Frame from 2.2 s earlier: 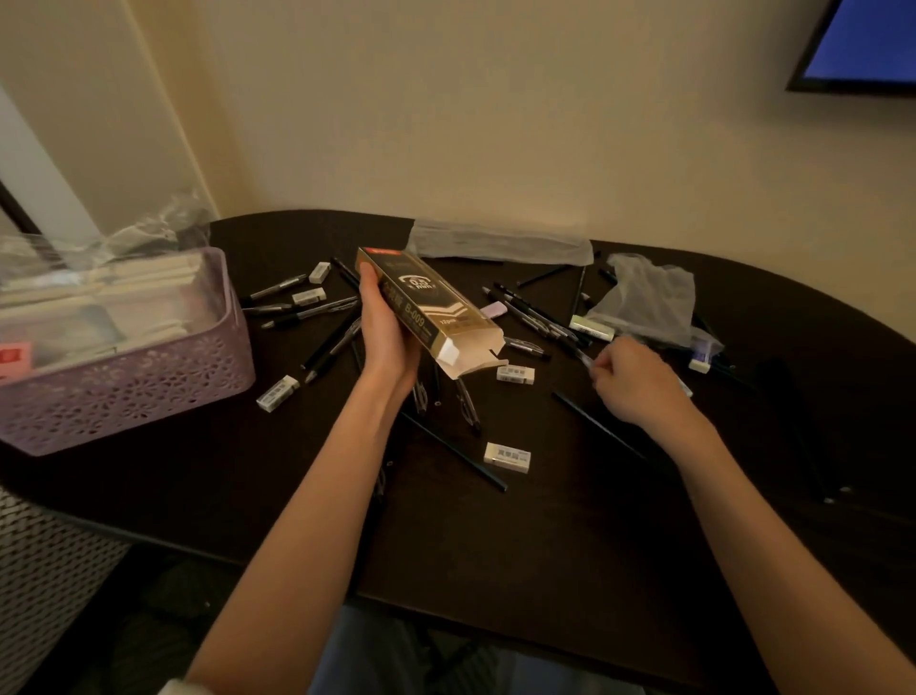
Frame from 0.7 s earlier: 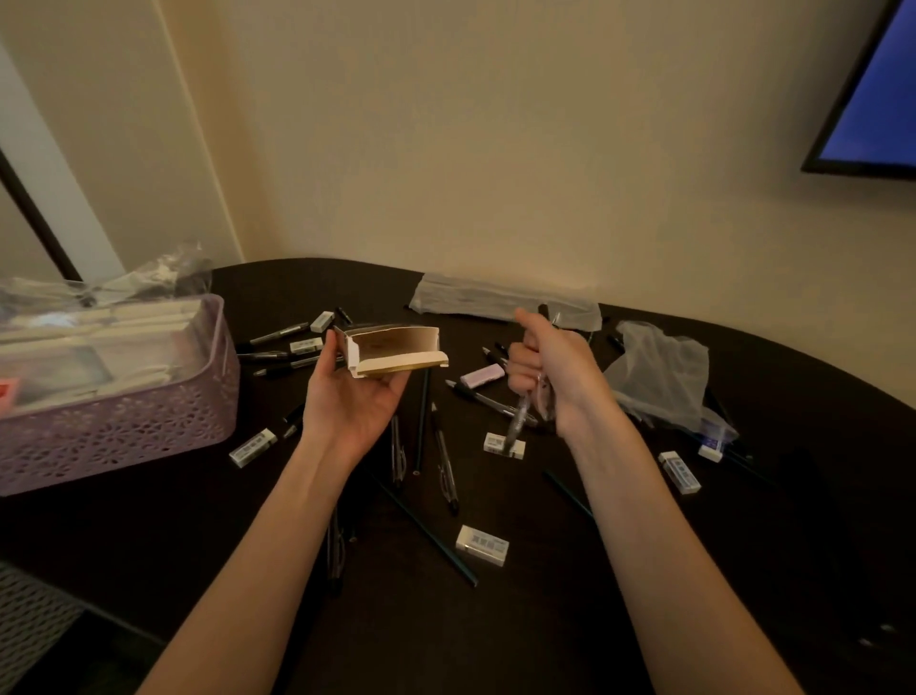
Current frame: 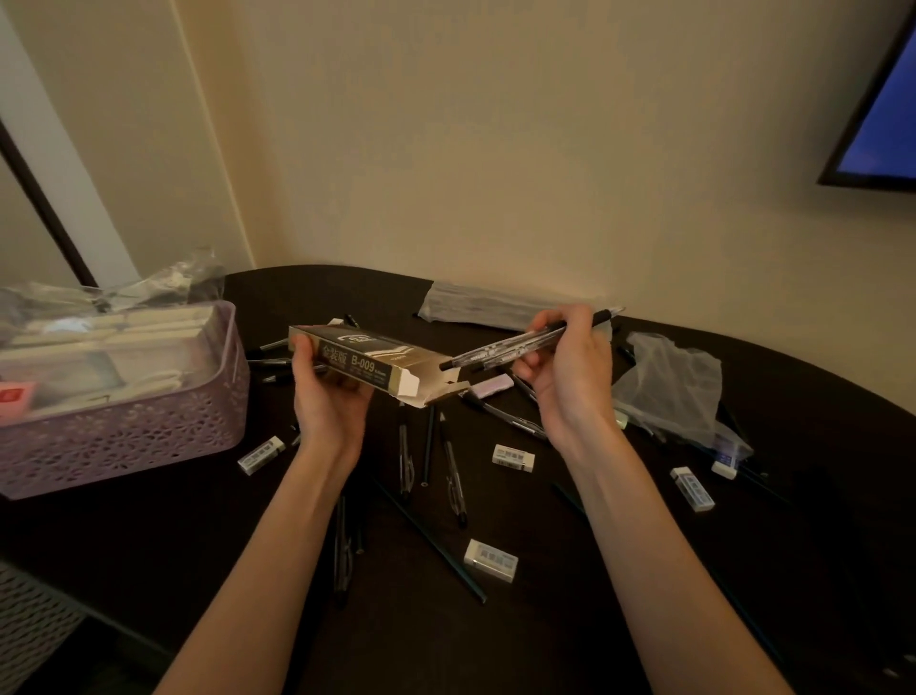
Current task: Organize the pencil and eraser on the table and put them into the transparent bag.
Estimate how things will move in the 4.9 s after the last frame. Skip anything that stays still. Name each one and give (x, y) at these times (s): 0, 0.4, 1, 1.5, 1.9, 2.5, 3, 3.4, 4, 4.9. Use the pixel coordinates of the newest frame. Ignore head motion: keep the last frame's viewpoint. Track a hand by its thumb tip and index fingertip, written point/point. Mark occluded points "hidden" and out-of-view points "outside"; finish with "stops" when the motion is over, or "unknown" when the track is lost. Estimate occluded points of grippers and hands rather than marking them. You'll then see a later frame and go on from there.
black and gold pen box: (372, 361) (385, 368) (387, 361) (388, 354) (382, 364) (390, 364) (359, 344) (357, 339) (349, 341) (358, 351)
pair of black gel pens: (524, 342) (506, 350) (470, 353) (462, 344) (446, 360) (455, 371) hidden hidden hidden hidden
pair of black gel pens: (452, 470) (452, 470) (452, 470) (452, 470) (452, 470) (452, 470) (452, 470) (464, 451) (404, 448) (475, 297)
left hand: (312, 336)/(333, 331) (322, 343)/(343, 335) (332, 346)/(359, 344) (332, 345)/(362, 348) (333, 343)/(369, 342) (337, 338)/(366, 339) (295, 337)/(325, 340) (291, 333)/(325, 333) (282, 335)/(325, 327) (295, 330)/(331, 327)
right hand: (554, 309)/(533, 322) (509, 325)/(493, 340) (466, 349)/(462, 333) (469, 345)/(469, 325) (446, 357)/(445, 340) (463, 367)/(462, 358) (444, 471)/(464, 457) (439, 452)/(451, 452) (385, 441)/(394, 422) (461, 294)/(460, 286)

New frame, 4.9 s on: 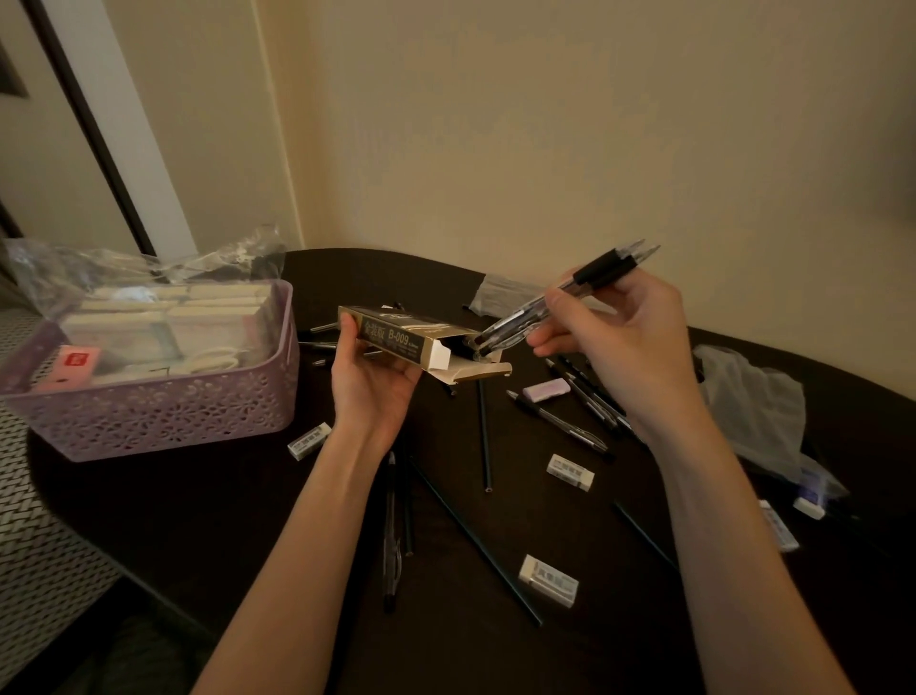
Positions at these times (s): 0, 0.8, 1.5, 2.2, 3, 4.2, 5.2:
black and gold pen box: (415, 342) (414, 339) (414, 339) (409, 340) (417, 344) (369, 335) (375, 340)
pair of black gel pens: (561, 298) (509, 343) (499, 344) (479, 352) hidden hidden hidden
black gel pen: (391, 545) (391, 545) (391, 545) (391, 545) (391, 545) (457, 472) (441, 344)
left hand: (355, 317)/(388, 316) (357, 320)/(384, 322) (357, 315)/(385, 315) (353, 316)/(383, 316) (368, 316)/(394, 316) (312, 323)/(355, 325) (325, 325)/(361, 329)
right hand: (547, 294)/(545, 284) (494, 351)/(497, 328) (494, 351)/(505, 330) (483, 368)/(481, 354) (473, 365)/(475, 354) (424, 435)/(448, 451) (450, 337)/(431, 330)

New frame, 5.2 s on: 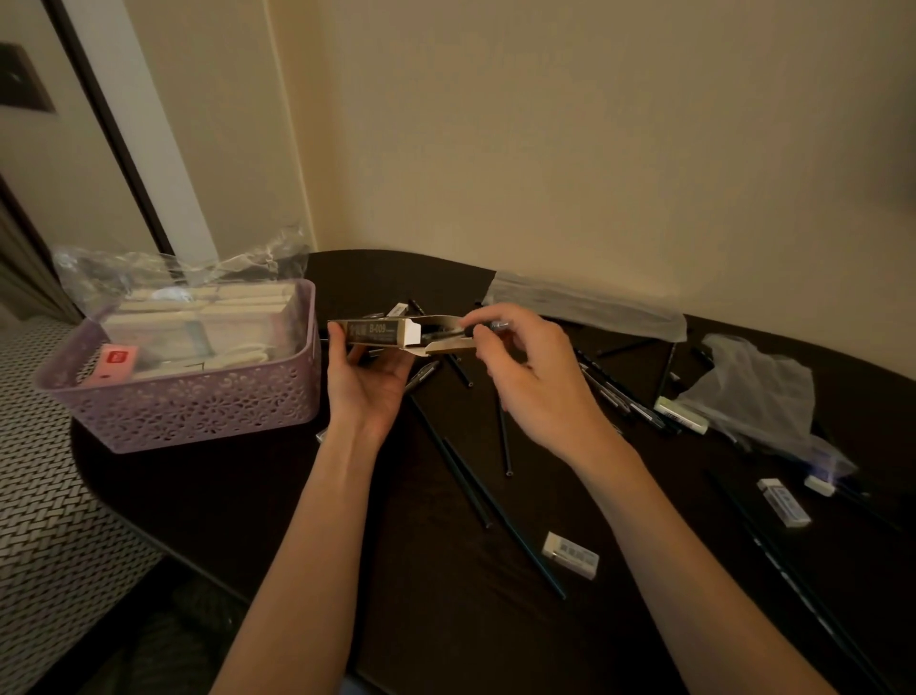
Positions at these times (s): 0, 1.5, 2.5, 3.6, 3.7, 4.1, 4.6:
black and gold pen box: (395, 334) (424, 349) (260, 362) (362, 422) (364, 422) (388, 430) (421, 376)
black gel pen: (421, 377) hidden (373, 412) (425, 463) (426, 467) (431, 474) hidden
black gel pen: (576, 417) (576, 417) (576, 417) (576, 417) (576, 417) (576, 417) (575, 382)
left hand: (348, 320)/(381, 324) (367, 332)/(390, 342) (161, 357)/(213, 354) (293, 389)/(335, 399) (299, 389)/(338, 400) (330, 388)/(354, 408) (368, 339)/(392, 359)
right hand: (473, 326)/(454, 319) (535, 291)/(534, 307) (383, 408)/(373, 402) (450, 470)/(440, 448) (444, 482)/(427, 455) (457, 476)/(441, 448) (513, 401)/(501, 381)

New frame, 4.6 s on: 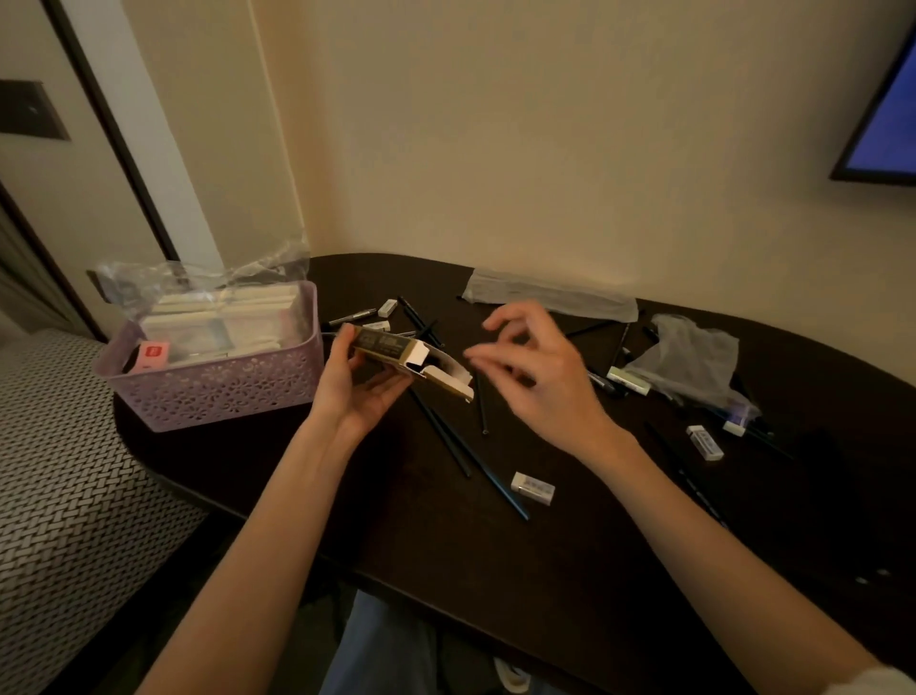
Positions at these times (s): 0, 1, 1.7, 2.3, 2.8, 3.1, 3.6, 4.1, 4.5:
black and gold pen box: (408, 355) (427, 317) (412, 313) (419, 315) (430, 316) (446, 321) (449, 321) (444, 323) (440, 317)
black gel pen: (533, 356) (530, 306) (455, 308) (454, 310) hidden hidden hidden hidden hidden
black gel pen: (559, 358) (559, 358) (559, 358) (559, 358) (559, 358) (559, 358) (555, 346) (518, 248) (481, 282)
left hand: (363, 326)/(383, 343) (392, 288)/(420, 300) (383, 290)/(411, 301) (386, 291)/(411, 306) (394, 291)/(414, 307) (409, 292)/(428, 310) stops
right hand: (476, 363)/(468, 350) (511, 298)/(515, 290) (459, 319)/(446, 307) (461, 313)/(447, 303) (522, 269)/(517, 265) (554, 344)/(551, 342) (540, 348)/(557, 341) (509, 256)/(502, 251) (480, 288)/(468, 284)

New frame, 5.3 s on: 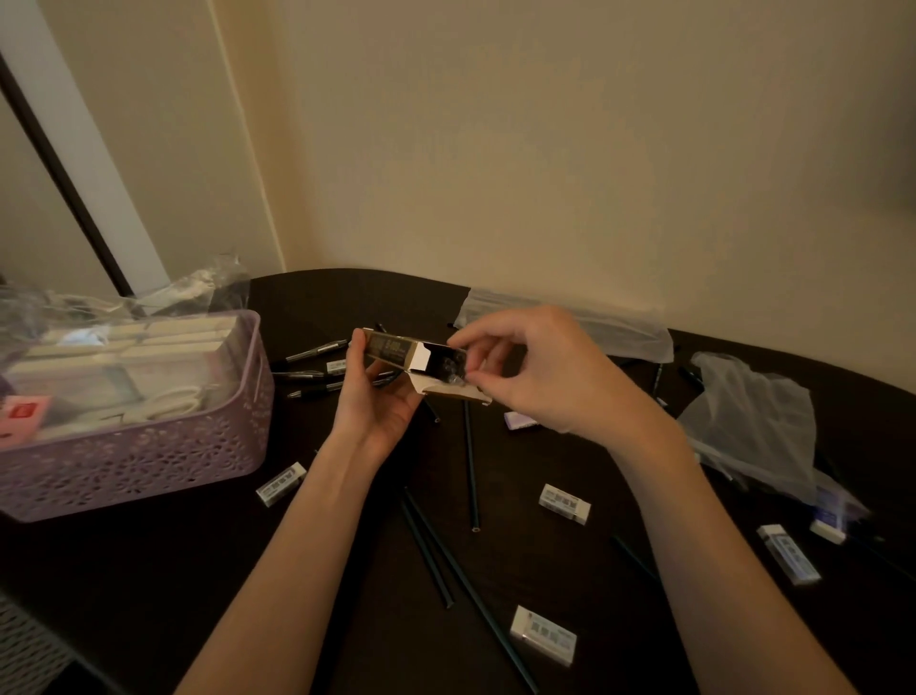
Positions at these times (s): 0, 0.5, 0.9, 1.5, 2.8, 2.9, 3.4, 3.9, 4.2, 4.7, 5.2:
black and gold pen box: (415, 358) (425, 358) (432, 363) (422, 353) (413, 359) (412, 359) (417, 362) (424, 365) (421, 360) (504, 377) (540, 373)
small translucent mesh bag: (756, 423) (756, 423) (756, 423) (756, 423) (756, 423) (756, 423) (756, 423) (756, 423) (756, 423) (769, 414) (901, 400)
black gel pen: (607, 433) (607, 433) (577, 404) (535, 291) (446, 364) (448, 367) (451, 382) (442, 382) (449, 368) hidden hidden
left hand: (372, 328)/(409, 343) (375, 331)/(408, 348) (386, 331)/(423, 346) (372, 333)/(413, 346) (365, 322)/(402, 338) (362, 322)/(399, 338) (371, 324)/(405, 340) (379, 322)/(418, 337) (374, 326)/(410, 342) (444, 337)/(478, 353) (480, 329)/(515, 344)
right hand: (466, 374)/(441, 347) (573, 342)/(561, 333) (577, 406)/(580, 396) (546, 268)/(565, 251) (454, 366)/(451, 360) (455, 369)/(455, 362) (456, 394)/(464, 375) (450, 385)/(482, 372) (462, 365)/(485, 368) (705, 479)/(711, 419) (856, 373)/(840, 381)

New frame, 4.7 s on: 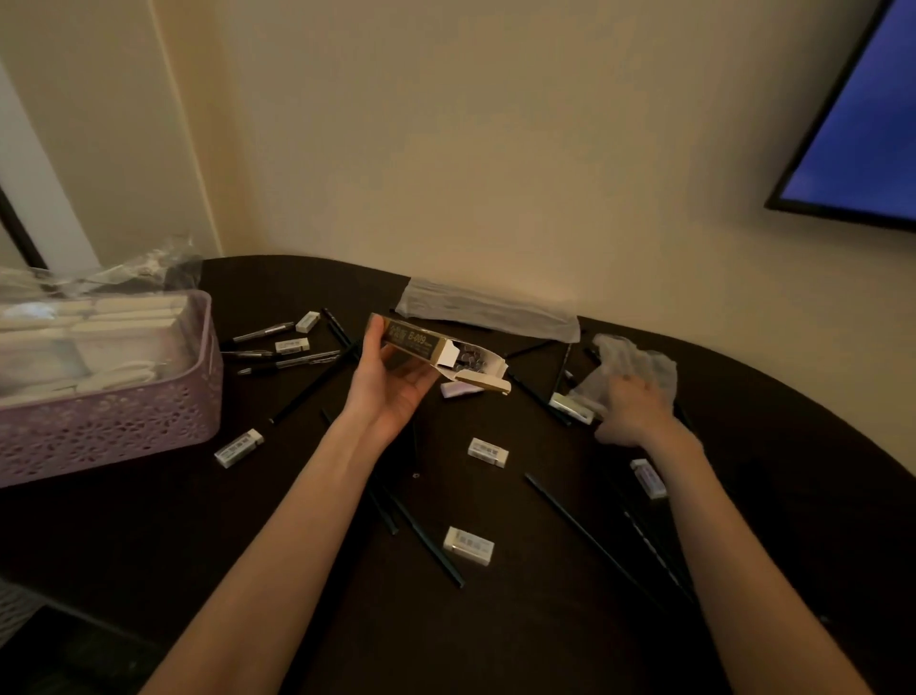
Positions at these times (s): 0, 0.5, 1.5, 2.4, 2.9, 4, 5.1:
black and gold pen box: (439, 351) (469, 345) (473, 362) (424, 344) (413, 343) (425, 353) (423, 359)
small translucent mesh bag: (633, 373) (692, 350) (649, 362) (649, 362) (649, 362) (627, 347) (657, 364)
black gel pen: hidden (630, 392) (625, 379) (524, 311) (470, 345) hidden hidden
black gel pen: hidden (602, 406) (602, 406) hidden hidden hidden (551, 304)
left hand: (388, 316)/(418, 331) (419, 308)/(448, 322) (426, 327)/(450, 342) (375, 325)/(409, 334) (372, 325)/(402, 334) (378, 327)/(401, 341) (382, 325)/(412, 339)
right hand: (597, 431)/(604, 386) (697, 345)/(688, 352) (626, 392)/(632, 395) (527, 304)/(529, 287) (476, 352)/(475, 330) (574, 364)/(565, 355) (550, 293)/(565, 269)

